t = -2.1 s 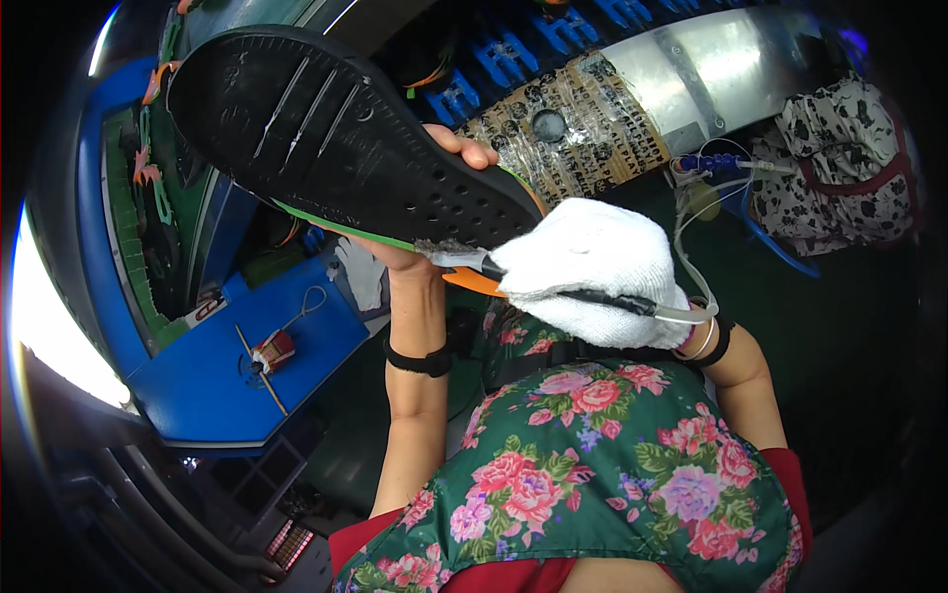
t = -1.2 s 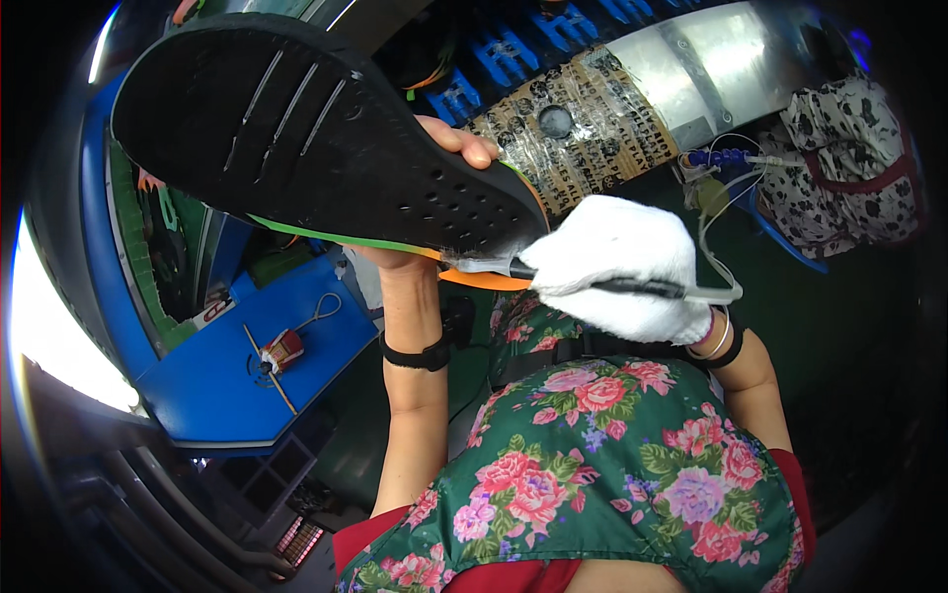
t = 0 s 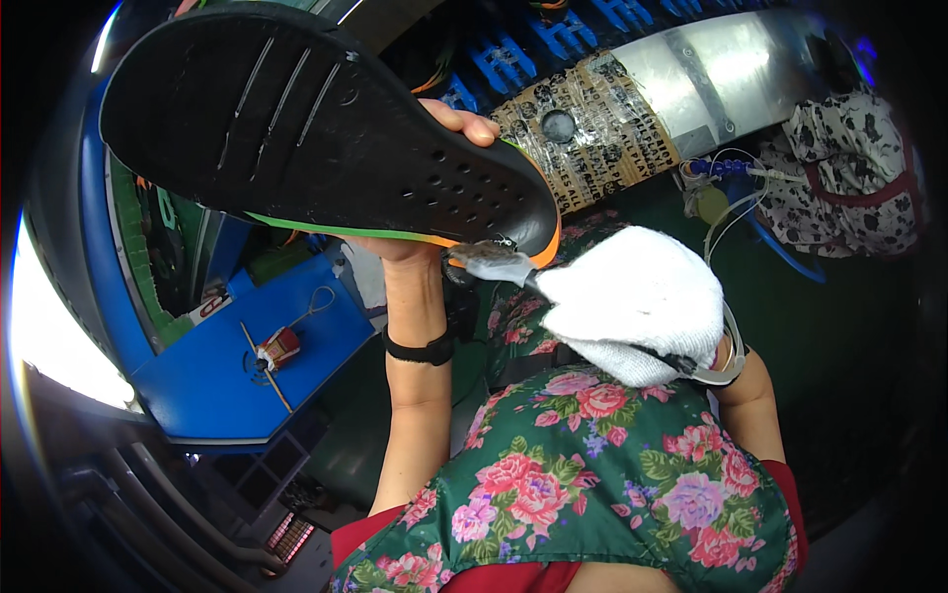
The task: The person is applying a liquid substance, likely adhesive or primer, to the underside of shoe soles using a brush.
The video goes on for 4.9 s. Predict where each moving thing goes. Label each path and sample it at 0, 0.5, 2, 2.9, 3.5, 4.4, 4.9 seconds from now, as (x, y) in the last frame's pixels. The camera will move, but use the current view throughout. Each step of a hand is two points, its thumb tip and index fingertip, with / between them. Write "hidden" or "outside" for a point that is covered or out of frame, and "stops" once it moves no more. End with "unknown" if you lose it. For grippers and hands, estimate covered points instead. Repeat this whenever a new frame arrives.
glue brush with black handle and feed tube: (539, 282) (529, 286) (534, 284) (538, 284) (532, 338) (551, 154) (520, 199)
black shoe sole with green and orange trim: (344, 145) (353, 141) (389, 137) (468, 144) (533, 143) (493, 155) (492, 175)
left hand: (290, 215)/(425, 111) (299, 198)/(434, 101) (280, 192)/(458, 130) (303, 144)/(495, 81) (425, 90)/(536, 102) (444, 133)/(533, 129) (423, 185)/(453, 154)
right hand: (560, 331)/(534, 325) (556, 334)/(533, 328) (564, 308)/(557, 296) (567, 318)/(551, 306) (570, 347)/(546, 340) (579, 177)/(565, 142) (550, 240)/(530, 220)

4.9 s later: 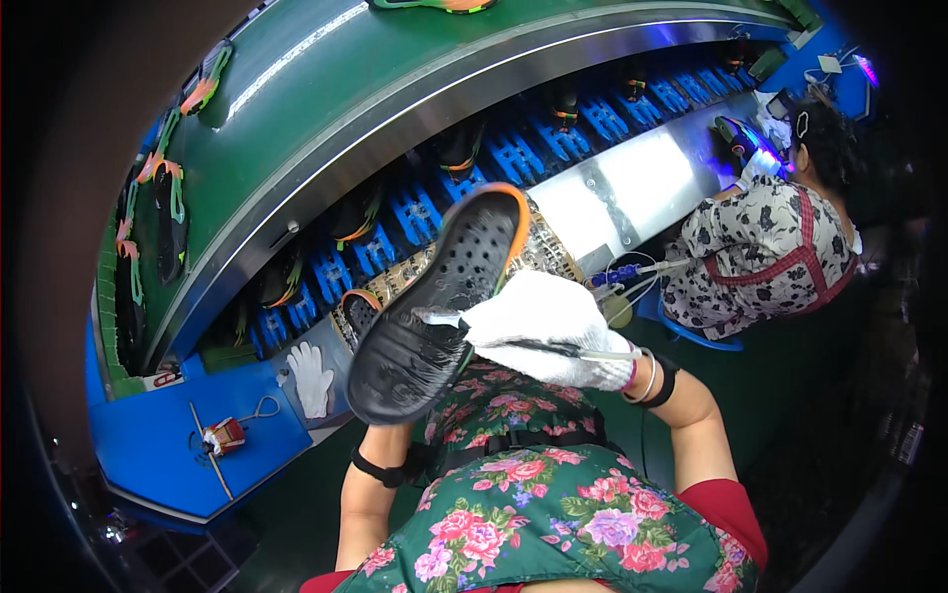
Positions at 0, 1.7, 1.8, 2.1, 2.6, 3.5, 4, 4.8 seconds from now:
glue brush with black handle and feed tube: (468, 322) (426, 357) (428, 361) (434, 382) (446, 354) (464, 349) (468, 362) (465, 407)
black shoe sole with green and orange trim: (437, 304) (392, 269) (390, 270) (386, 275) (379, 264) (416, 251) (452, 256) (461, 266)
left hand: (380, 307)/(410, 285) (346, 290)/(448, 236) (345, 292)/(452, 238) (340, 286)/(433, 227) (323, 284)/(414, 213) (340, 268)/(466, 236) (370, 246)/(451, 243) (379, 255)/(425, 252)
right hand: (487, 349)/(476, 335) (458, 380)/(435, 351) (460, 391)/(437, 366) (459, 393)/(444, 382) (471, 388)/(454, 384) (487, 379)/(480, 367) (497, 393)/(478, 390) (496, 418)/(483, 412)

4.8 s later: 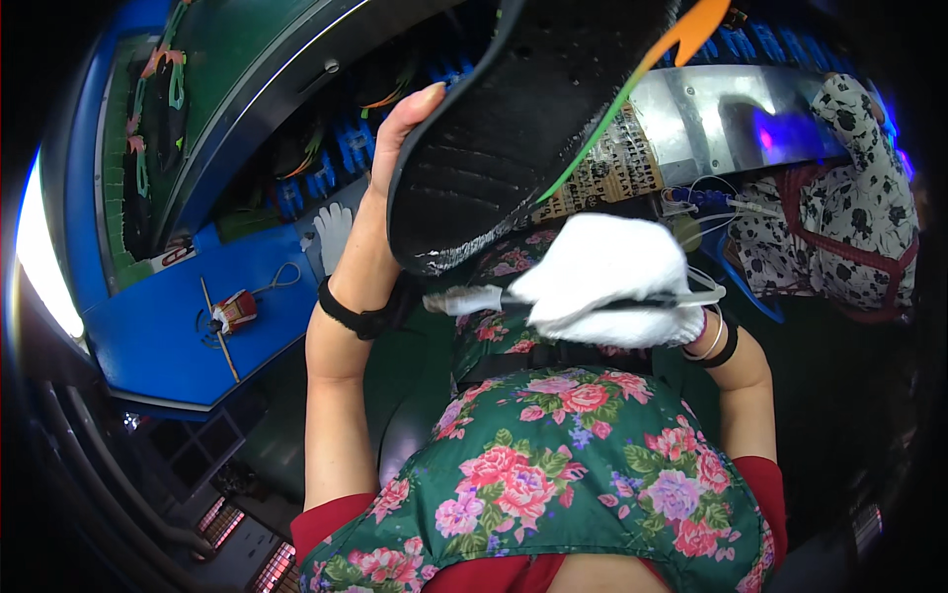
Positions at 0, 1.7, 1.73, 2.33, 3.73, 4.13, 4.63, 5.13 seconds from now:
glue brush with black handle and feed tube: (512, 301) (572, 184) (578, 183) (636, 177) (530, 126) (551, 112) (511, 179) (530, 175)
black shoe sole with green and orange trim: (533, 111) (232, 4) stops
black shoe sole with green and orange trim: hidden outside outside outside (511, 149) (481, 150) (481, 143) (466, 129)
left hand: (422, 88)/(485, 90) (238, 39)/outside (265, 3)/outside outside (428, 172)/(521, 129) (429, 170)/(512, 134) (426, 173)/(523, 155) (384, 158)/(539, 146)
right hand: (550, 323)/(537, 313) (591, 195)/(584, 174) (598, 193)/(591, 171) (653, 193)/(648, 169) (549, 194)/(522, 136) (538, 200)/(538, 146) (532, 238)/(513, 206) (539, 254)/(527, 228)

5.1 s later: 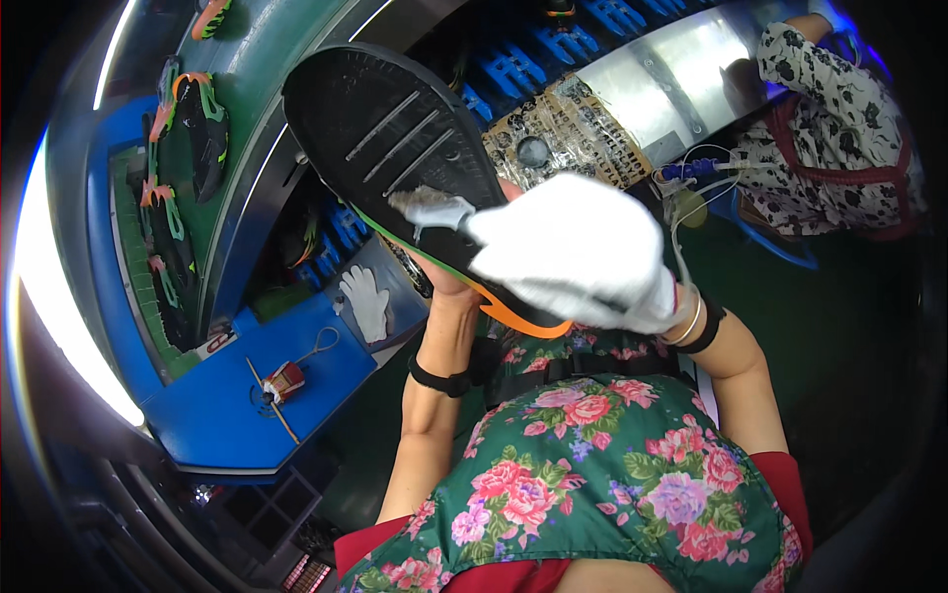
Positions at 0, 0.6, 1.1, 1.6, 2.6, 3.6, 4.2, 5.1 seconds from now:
glue brush with black handle and feed tube: (474, 222) (496, 245) (509, 282) (501, 295) (491, 280) (525, 267) (522, 281) (525, 327)
black shoe sole with green and orange trim: (422, 193) (388, 178) (376, 189) (359, 197) (349, 162) (347, 159) (419, 143) (517, 140)
left hand: (366, 234)/(493, 185) (326, 233)/(463, 172) (307, 244)/(445, 178) (299, 232)/(420, 180) (284, 225)/(415, 140) (284, 211)/(422, 137) (305, 176)/(469, 135) (413, 106)/(523, 119)
right hand: (505, 287)/(479, 271) (521, 289)/(504, 269) (534, 315)/(525, 298) (529, 321)/(519, 308) (522, 325)/(502, 313) (550, 298)/(546, 281) (551, 305)/(544, 297) (560, 335)/(542, 326)

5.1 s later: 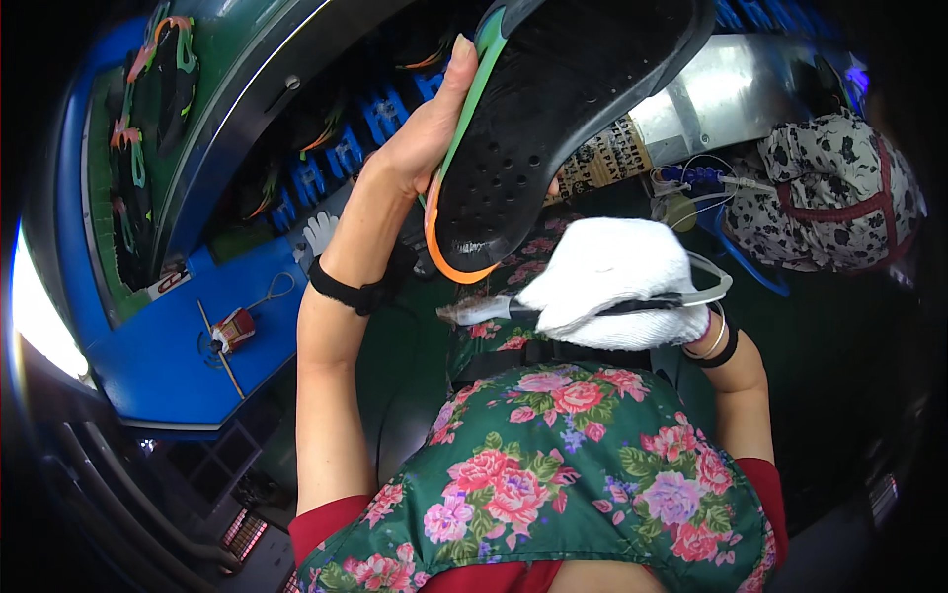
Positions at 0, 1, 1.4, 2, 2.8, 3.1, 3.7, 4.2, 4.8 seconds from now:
glue brush with black handle and feed tube: (520, 305) (554, 176) (567, 179) (547, 167) (453, 145) (439, 177) (443, 208) (489, 172) (520, 178)
black shoe sole with green and orange trim: (541, 104) (493, 137) (524, 157) (491, 148) (469, 118) (440, 98) (381, 45) (372, 28) (435, 18)
left hand: (437, 43)/(547, 85) (433, 102)/(522, 109) (457, 152)/(518, 146) (388, 172)/(492, 114) (398, 156)/(500, 121) (366, 136)/(486, 79) (318, 101)/(470, 11) (306, 90)/outside (315, 91)/outside
right hand: (555, 320)/(542, 308) (581, 199)/(578, 167) (575, 232)/(566, 213) (570, 226)/(572, 197) (510, 203)/(471, 150) (498, 219)/(473, 179) (491, 251)/(463, 214) (514, 241)/(500, 203) (551, 233)/(545, 209)

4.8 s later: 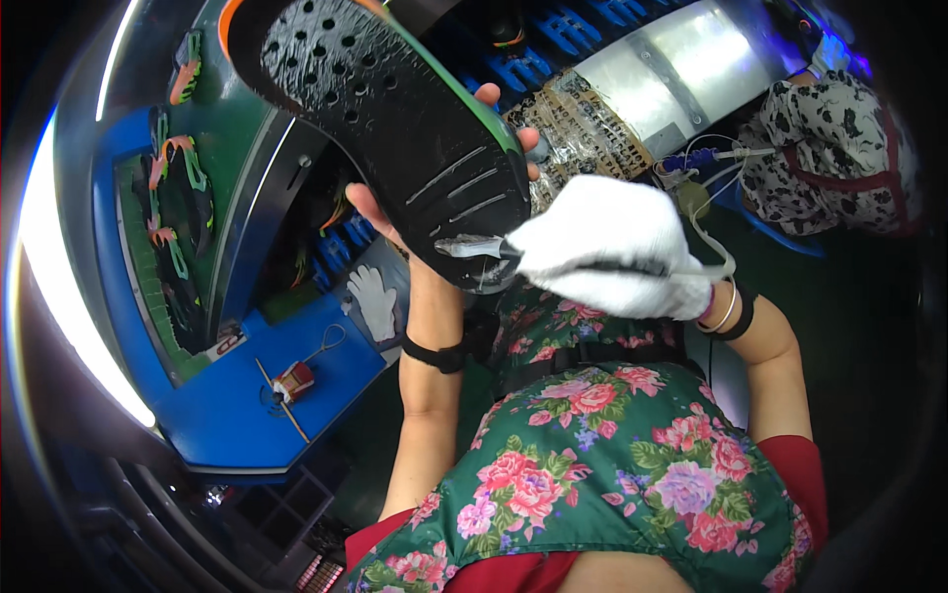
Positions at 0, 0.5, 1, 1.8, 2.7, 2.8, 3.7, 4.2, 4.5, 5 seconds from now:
glue brush with black handle and feed tube: (510, 248) (519, 273) (526, 319) (550, 118) (612, 197) (616, 195) (627, 176) (549, 184) (564, 114) (522, 179)
black shoe sole with green and orange trim: (407, 133) (473, 130) (510, 128) (517, 192) (240, 84) stops
black shoe sole with green and orange trim: hidden hidden hidden hidden outside outside (482, 137) (515, 204) (531, 203) (523, 201)
left hand: (330, 193)/(440, 80) (372, 140)/(484, 103) (428, 142)/(479, 120) (453, 192)/(532, 168) outside outside (473, 171)/(481, 129) (431, 222)/(503, 171) (444, 225)/(522, 162) (453, 229)/(520, 170)
right hand: (544, 287)/(532, 272) (559, 309)/(530, 311) (564, 336)/(547, 336) (565, 165)/(552, 147) (628, 210)/(622, 189) (633, 208)/(627, 187) (650, 196)/(652, 163) (581, 228)/(571, 202) (579, 229)/(563, 200) (554, 254)/(523, 232)

